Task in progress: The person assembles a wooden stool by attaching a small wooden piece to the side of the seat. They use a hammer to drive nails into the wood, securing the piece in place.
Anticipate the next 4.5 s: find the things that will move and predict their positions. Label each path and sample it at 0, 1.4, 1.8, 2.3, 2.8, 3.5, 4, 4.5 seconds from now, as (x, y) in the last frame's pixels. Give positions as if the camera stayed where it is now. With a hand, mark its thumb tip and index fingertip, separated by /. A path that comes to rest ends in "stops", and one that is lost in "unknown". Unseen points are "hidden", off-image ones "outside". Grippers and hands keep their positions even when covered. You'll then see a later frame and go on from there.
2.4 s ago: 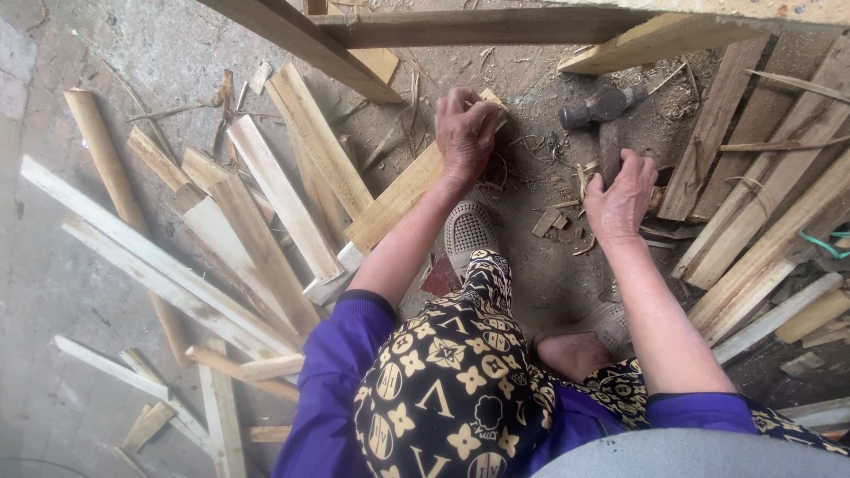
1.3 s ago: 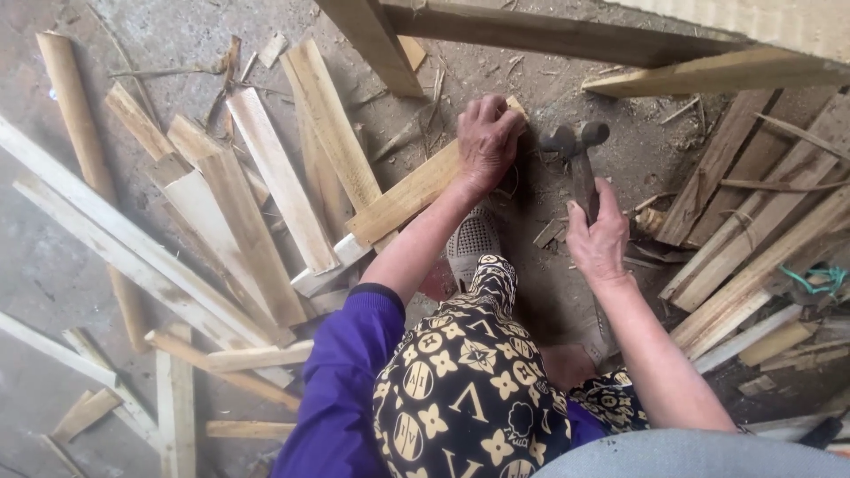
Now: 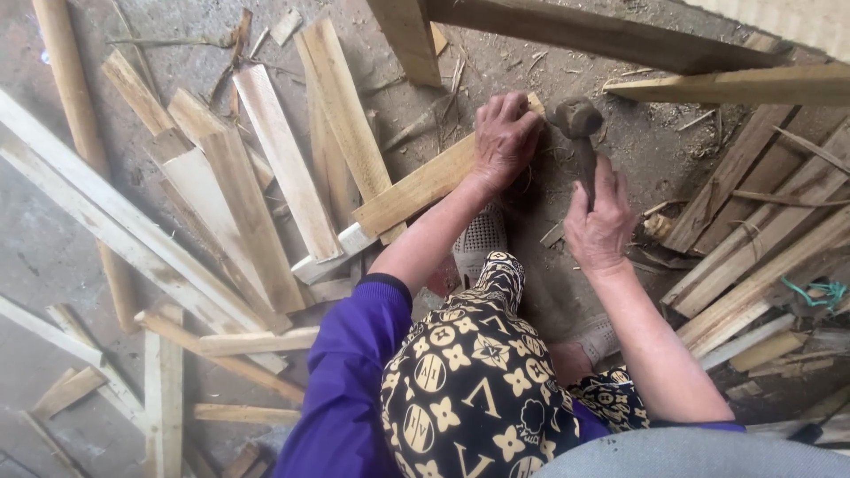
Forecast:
left hand: (542, 124)/(532, 128) (520, 144)/(502, 111) stops
right hand: (578, 180)/(590, 147) (573, 181)/(587, 154) (580, 188)/(593, 161) (578, 183)/(593, 153) (576, 180)/(589, 149) (574, 180)/(581, 146) (582, 172)/(582, 139) (576, 165)/(573, 129)

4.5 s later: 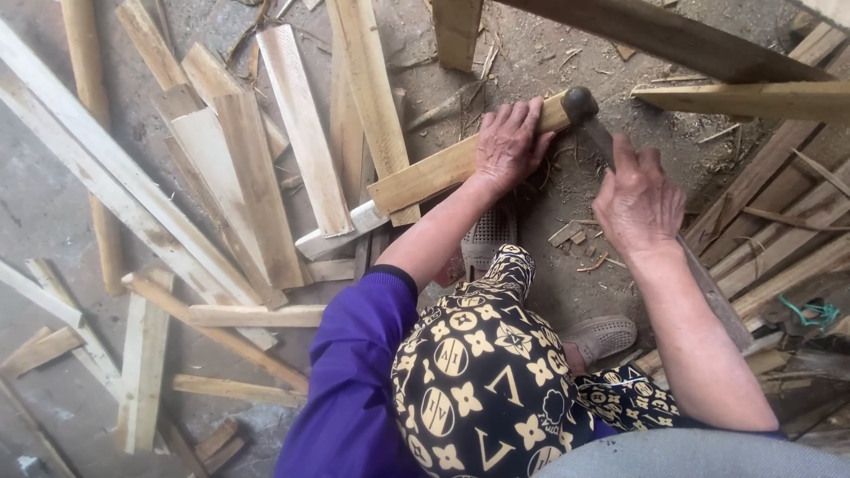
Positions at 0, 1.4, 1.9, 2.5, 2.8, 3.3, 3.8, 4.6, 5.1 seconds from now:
ball-peen hammer with wooden handle: (614, 159) (618, 144) (624, 140) (623, 134) (623, 154) (629, 211) (640, 208) (637, 223) (637, 223)
short yellowish wooden slat: (470, 155) (467, 153) (469, 151) (470, 151) (470, 152) (475, 150) (474, 156) (489, 173) (508, 179)
left hand: (549, 134)/(540, 96) (546, 129)/(533, 93) (549, 128)/(536, 91) (549, 129)/(538, 92) (548, 130)/(537, 93) (552, 145)/(544, 98) (540, 152)/(537, 114) (569, 163)/(556, 136) (582, 172)/(572, 150)
right hand: (611, 163)/(614, 126) (625, 155)/(619, 139) (631, 145)/(626, 128) (616, 144)/(629, 112) (613, 170)/(629, 139) (611, 218)/(630, 192) (622, 208)/(654, 185) (526, 172)/(523, 164) (604, 160)/(592, 152)

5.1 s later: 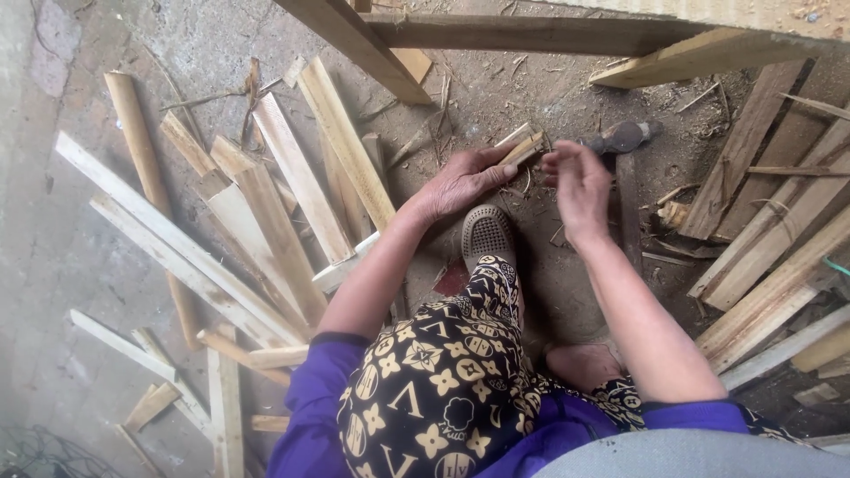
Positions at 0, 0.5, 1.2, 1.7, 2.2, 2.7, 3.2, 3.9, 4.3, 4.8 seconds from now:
ball-peen hammer with wooden handle: (628, 210) (628, 210) (628, 210) (628, 210) (628, 210) (615, 209) (579, 207) (566, 198) (558, 196) (570, 193)
short yellowish wooden slat: (458, 193) (475, 209) (451, 183) (449, 183) (437, 190) (464, 219) (470, 224) (469, 225) (469, 230) (474, 233)
left hand: (519, 172)/(520, 149) (521, 176)/(523, 199) (525, 162)/(516, 116) (523, 157)/(515, 115) (505, 148)/(497, 127) (516, 156)/(515, 181) (513, 155)/(516, 163) (518, 154)/(518, 173) (516, 143)/(523, 162) (517, 141)/(525, 163)
right hand: (564, 148)/(553, 143) (573, 145)/(554, 135) (535, 140)/(549, 147) (539, 138)/(547, 145) (608, 193)/(653, 160) (600, 211)/(617, 193) (567, 218)/(583, 179) (560, 210)/(572, 173) (558, 207)/(566, 170) (563, 200)/(571, 163)

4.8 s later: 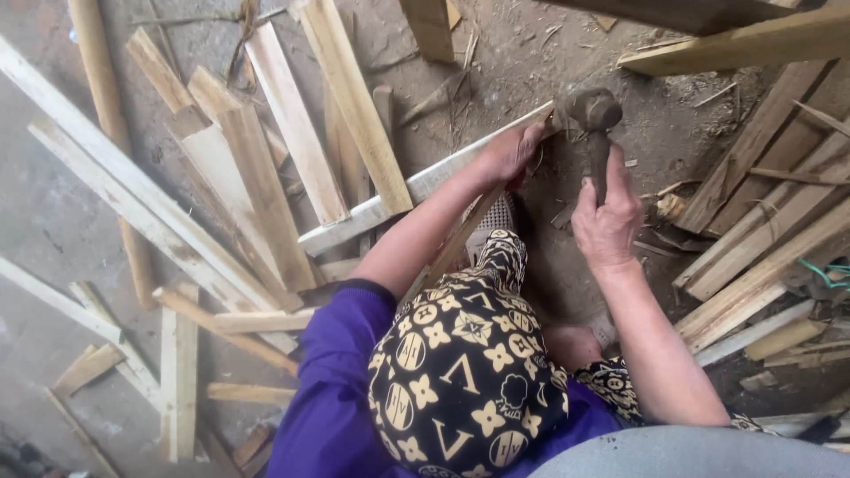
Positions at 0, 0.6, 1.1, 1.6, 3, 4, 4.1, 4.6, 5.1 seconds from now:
ball-peen hammer with wooden handle: (600, 173) (613, 177) (629, 192) (620, 185) (614, 171) (593, 208) stops
short yellowish wooden slat: (481, 208) (479, 199) (476, 183) (472, 157) (464, 153) (508, 198) (507, 200) (678, 249) outside
left hand: (541, 116)/(540, 141) (533, 115)/(528, 169) (555, 133)/(542, 140) (546, 132)/(529, 95) (542, 122)/(522, 92) (608, 219)/(636, 165) (615, 229)/(662, 182) (580, 250)/(634, 208) unknown
right hand: (589, 179)/(607, 141) (593, 180)/(618, 140) (618, 182)/(636, 151) (601, 184)/(626, 153) (599, 167)/(618, 136) (626, 214)/(670, 184) (643, 220)/(676, 200) (842, 300)/outside outside

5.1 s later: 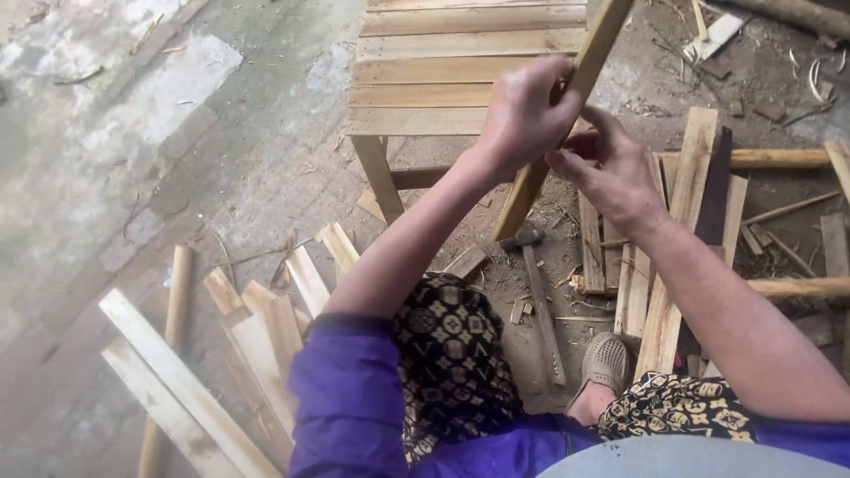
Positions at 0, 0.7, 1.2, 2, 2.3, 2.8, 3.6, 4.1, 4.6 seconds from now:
short yellowish wooden slat: (568, 106) (623, 90) (590, 80) (578, 75) (575, 76) (579, 80) (574, 76) stops
left hand: (574, 86)/(576, 88) (559, 92)/(565, 66) (553, 114)/(560, 96) (560, 115)/(563, 96) (560, 117)/(565, 99) (559, 119)/(563, 100) (555, 120)/(562, 99) (573, 119)/(568, 116) (569, 120)/(569, 115)
right hand: (548, 157)/(565, 107) (617, 104)/(616, 92) (596, 75)/(577, 69) (583, 73)/(569, 70) (582, 74)/(565, 69) (588, 71)/(568, 68) (586, 68)/(562, 62) stops

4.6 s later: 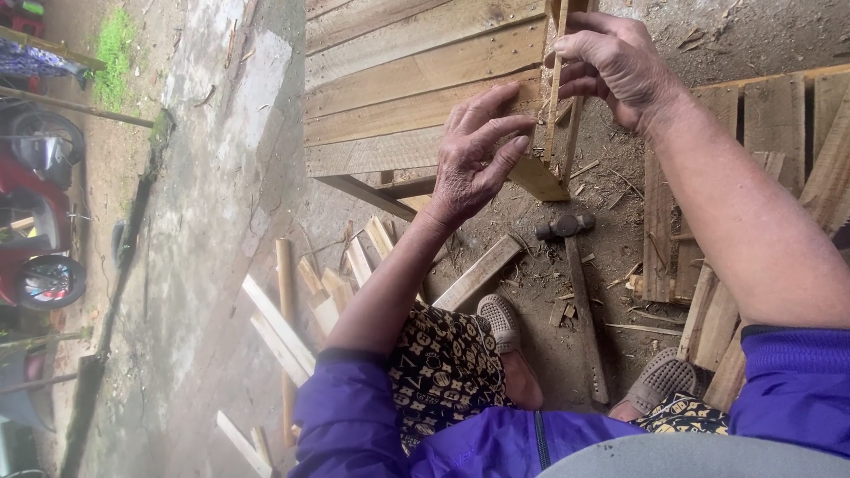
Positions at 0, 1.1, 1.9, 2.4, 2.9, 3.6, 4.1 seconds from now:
short yellowish wooden slat: (559, 53) (557, 61) (550, 22) (548, 22) (549, 19) (535, 51) (559, 71)
left hand: (529, 142)/(534, 130) (521, 150)/(530, 135) (551, 171)/(527, 131) (551, 165)/(528, 134) (550, 166)/(528, 136) (369, 84)/(347, 23) (421, 140)/(428, 120)
right hand: (562, 47)/(551, 21) (559, 56)/(551, 22) (542, 55)/(549, 29) (534, 56)/(557, 28) (534, 54)/(556, 29) (605, 95)/(588, 13) (604, 61)/(582, 19)

